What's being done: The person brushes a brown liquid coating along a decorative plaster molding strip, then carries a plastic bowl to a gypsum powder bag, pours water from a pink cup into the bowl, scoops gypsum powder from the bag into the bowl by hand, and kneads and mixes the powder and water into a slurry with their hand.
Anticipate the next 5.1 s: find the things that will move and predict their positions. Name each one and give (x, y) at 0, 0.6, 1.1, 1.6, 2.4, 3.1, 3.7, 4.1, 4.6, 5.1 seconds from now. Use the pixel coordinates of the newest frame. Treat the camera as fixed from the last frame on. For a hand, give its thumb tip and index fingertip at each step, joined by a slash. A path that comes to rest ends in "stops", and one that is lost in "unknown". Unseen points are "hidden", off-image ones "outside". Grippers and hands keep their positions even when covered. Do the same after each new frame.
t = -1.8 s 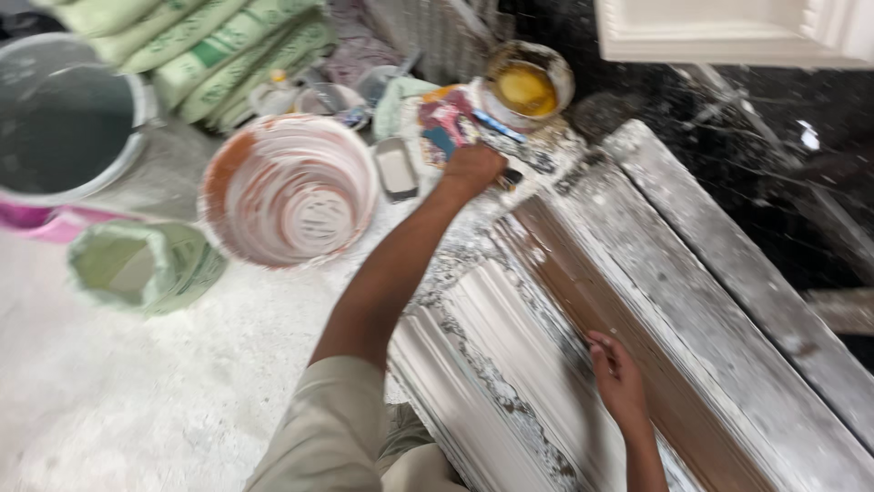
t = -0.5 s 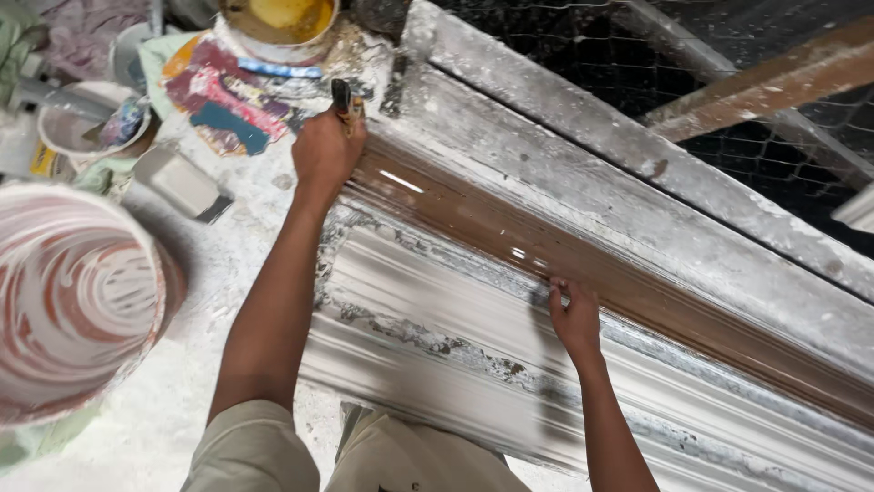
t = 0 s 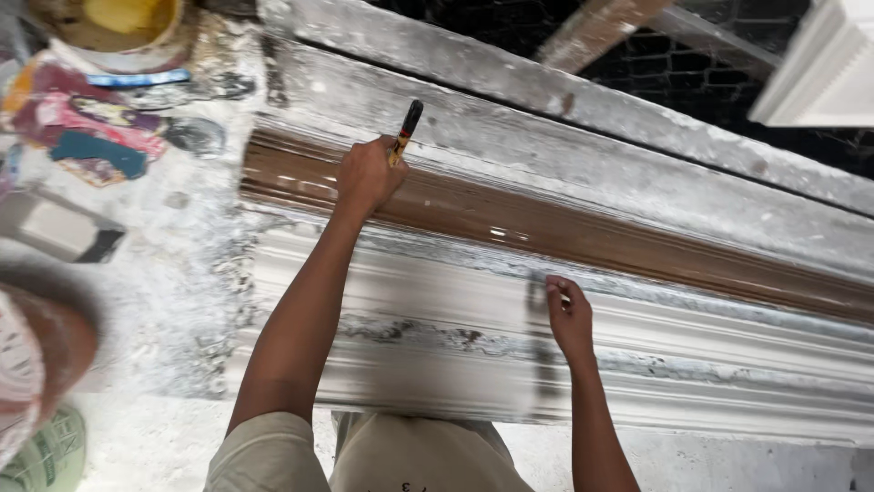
wooden paintbrush with black-tipped handle: (400, 145) (592, 189) (726, 227) (842, 268) outside outside outside (810, 264) (708, 237) (559, 196)
left hand: (403, 164)/(396, 143) (598, 206)/(585, 193) (730, 240)/(719, 230) (849, 278)/(838, 266) outside outside outside (821, 268)/(801, 261) (726, 237)/(700, 230) (577, 194)/(550, 195)
right hand: (553, 286)/(549, 279) (694, 368)/(686, 358) (818, 431)/(808, 420) outside outside outside outside outside (802, 339)/(789, 334) (683, 291)/(670, 286)

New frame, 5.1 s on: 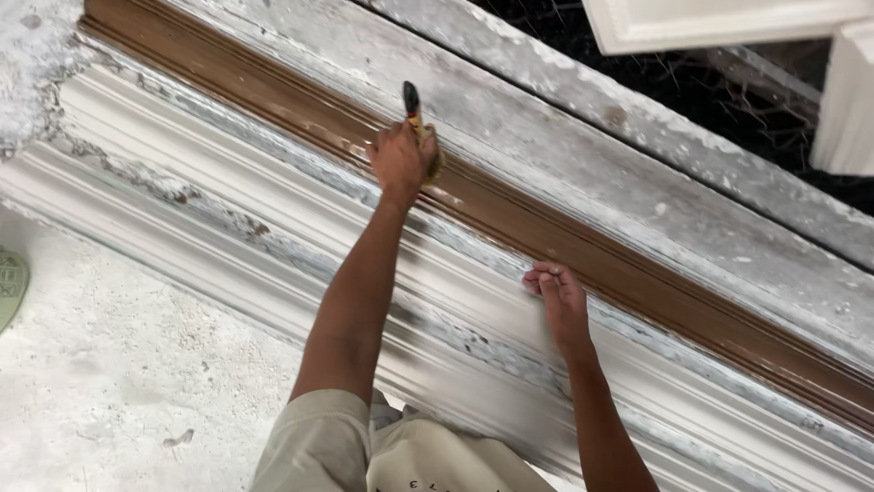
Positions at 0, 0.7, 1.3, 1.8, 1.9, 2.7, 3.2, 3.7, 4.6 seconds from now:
wooden paintbrush with black-tipped handle: (418, 130) outside (149, 44) (336, 136) (381, 156) (667, 296) (819, 387) outside outside
left hand: (435, 131)/(411, 129) outside (157, 43)/(149, 24) (345, 140)/(340, 119) (391, 162)/(386, 140) (669, 309)/(678, 287) (821, 393)/(839, 374) outside outside
right hand: (546, 276)/(537, 269) (373, 179)/(374, 176) (396, 214)/(398, 210) (476, 289)/(476, 281) (507, 316)/(506, 306) outside outside outside outside

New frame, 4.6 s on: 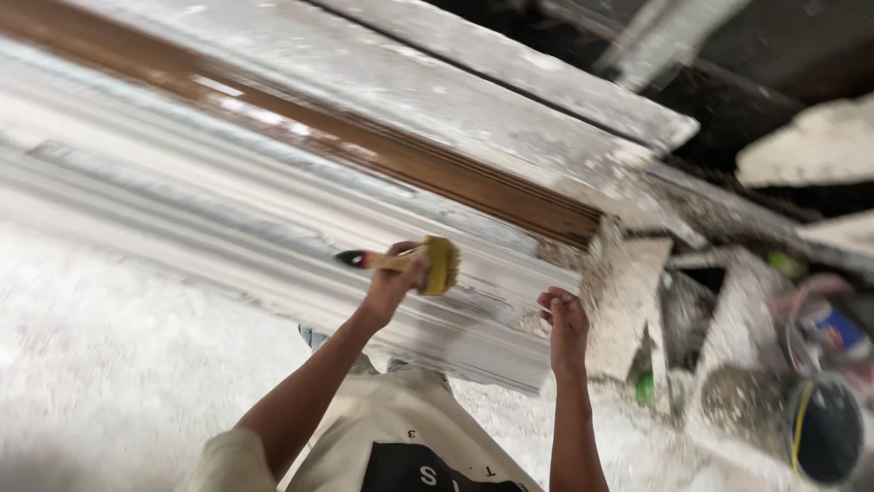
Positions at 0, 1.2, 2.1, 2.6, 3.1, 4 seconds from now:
wooden paintbrush with black-tipped handle: (407, 264) outside outside outside outside outside
left hand: (423, 261)/(421, 247) outside outside outside outside outside
right hand: (556, 300)/(550, 292) outside outside outside outside outside

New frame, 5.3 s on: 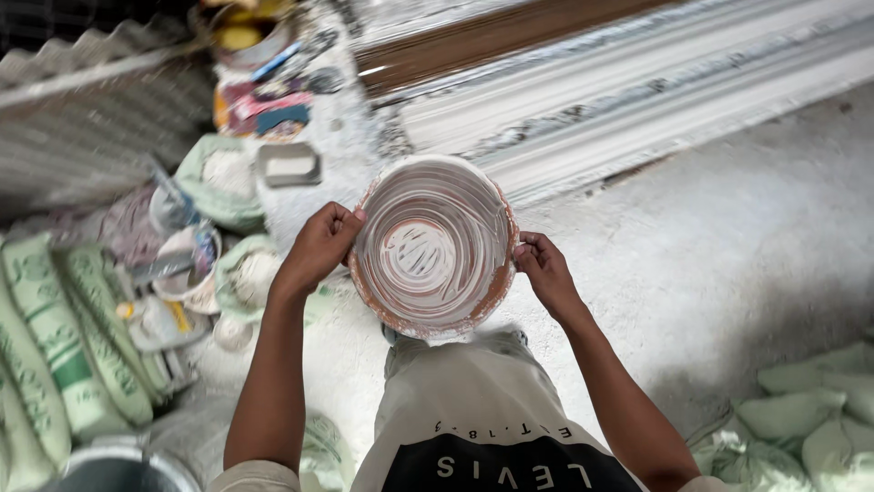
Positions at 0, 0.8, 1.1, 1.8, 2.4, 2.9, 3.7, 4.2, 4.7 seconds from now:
plaster-streaked orange plastic bowl: (433, 247) (772, 315) (843, 281) outside outside outside outside outside outside
left hand: (362, 214)/(357, 229) (721, 255)/(695, 259) (802, 224)/(777, 228) outside outside outside outside outside outside
right hand: (519, 248)/(513, 238) (809, 368)/(799, 356) (869, 341)/(856, 333) outside outside outside outside outside outside

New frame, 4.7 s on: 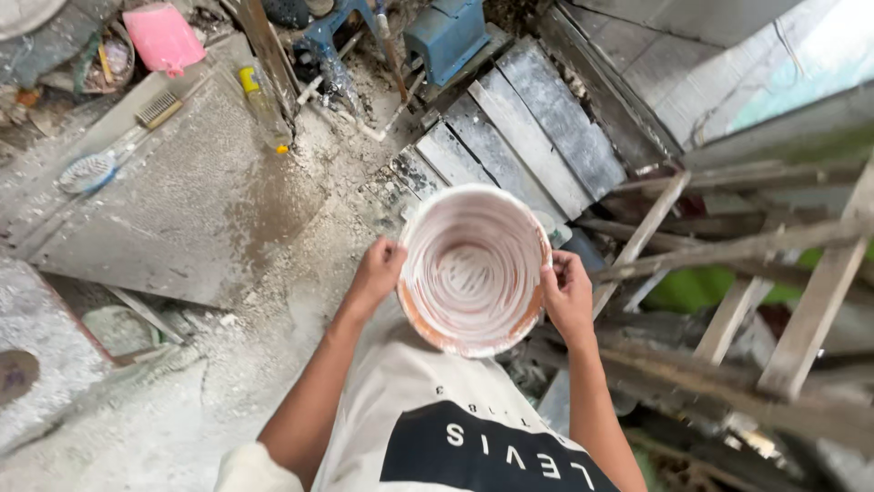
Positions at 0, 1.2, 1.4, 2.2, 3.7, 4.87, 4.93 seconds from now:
plaster-streaked orange plastic bowl: (474, 271) (467, 98) (471, 117) (407, 70) (322, 244) (325, 231) (325, 231)
left hand: (404, 249)/(402, 255) (459, 184)/(463, 192) (468, 203)/(471, 211) (431, 151)/(437, 162) (338, 251)/(360, 270) unknown
right hand: (546, 268)/(549, 259) (431, 20)/(418, 24) (429, 43)/(414, 50) (344, 8)/(333, 17) (331, 183)/(323, 187) (343, 100)/(325, 97) (343, 101)/(326, 97)

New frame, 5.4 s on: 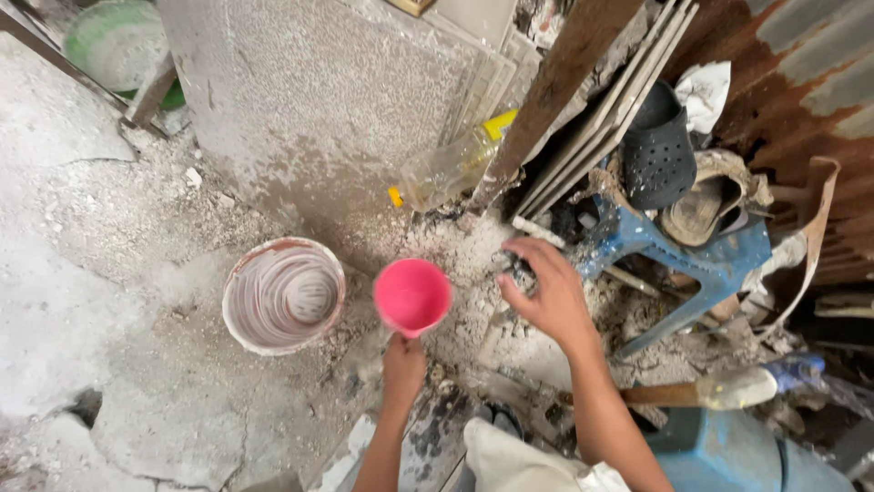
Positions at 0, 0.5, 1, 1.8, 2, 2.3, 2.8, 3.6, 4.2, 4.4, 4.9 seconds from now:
pink plastic cup with handle: (412, 295) (469, 265) stops
left hand: (412, 331)/(410, 327) (455, 302)/(449, 310) (455, 296)/(448, 310) stops
right hand: (501, 276)/(507, 244) (501, 245)/(502, 234) (510, 244)/(507, 234) (527, 249)/(512, 232) (530, 250)/(513, 233) stops

